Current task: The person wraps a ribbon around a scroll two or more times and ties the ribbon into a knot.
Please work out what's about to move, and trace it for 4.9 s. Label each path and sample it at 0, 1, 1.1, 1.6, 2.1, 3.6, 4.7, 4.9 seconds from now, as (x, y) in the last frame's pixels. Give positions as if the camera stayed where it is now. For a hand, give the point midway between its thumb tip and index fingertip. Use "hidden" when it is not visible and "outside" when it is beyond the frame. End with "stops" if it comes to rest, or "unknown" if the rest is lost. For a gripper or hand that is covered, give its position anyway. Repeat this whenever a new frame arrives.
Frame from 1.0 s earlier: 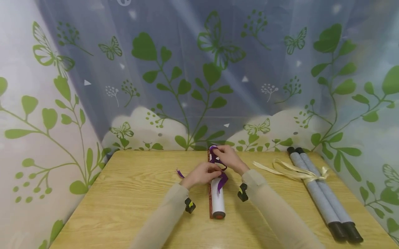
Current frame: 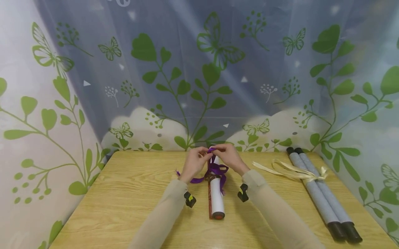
left hand: (211, 151) (207, 150) (207, 150) (207, 150) (207, 150) (205, 150) (196, 156) (195, 156)
right hand: (211, 148) (223, 178) (228, 180) (231, 171) (215, 167) (216, 163) (221, 161) (222, 163)

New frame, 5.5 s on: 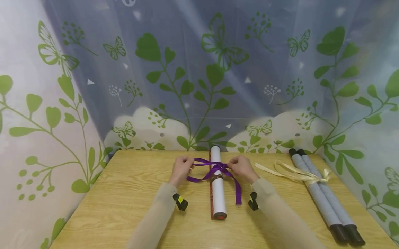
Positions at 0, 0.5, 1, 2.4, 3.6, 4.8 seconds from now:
left hand: (194, 160) (191, 163) (188, 166) (183, 172) (191, 153) (202, 173)
right hand: (227, 163) (229, 162) (233, 164) (239, 168) (230, 157) (230, 180)

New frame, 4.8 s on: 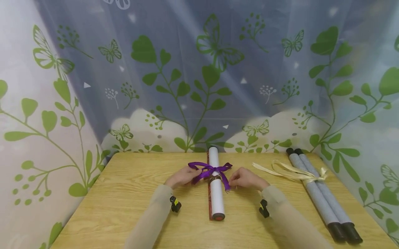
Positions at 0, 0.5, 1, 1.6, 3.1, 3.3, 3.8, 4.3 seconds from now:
white scroll with red edge: (216, 183) (216, 183) (216, 183) (216, 183) (264, 179) (274, 181) (287, 183) hidden
purple satin ribbon: (212, 170) (212, 170) (212, 170) (212, 169) (257, 167) (266, 170) (277, 171) hidden
left hand: (200, 174) (193, 176) (200, 179) (207, 182) (209, 184) stops
right hand: (228, 180) (232, 176) (221, 175) (214, 177) (257, 171) (267, 173) (282, 176) unknown

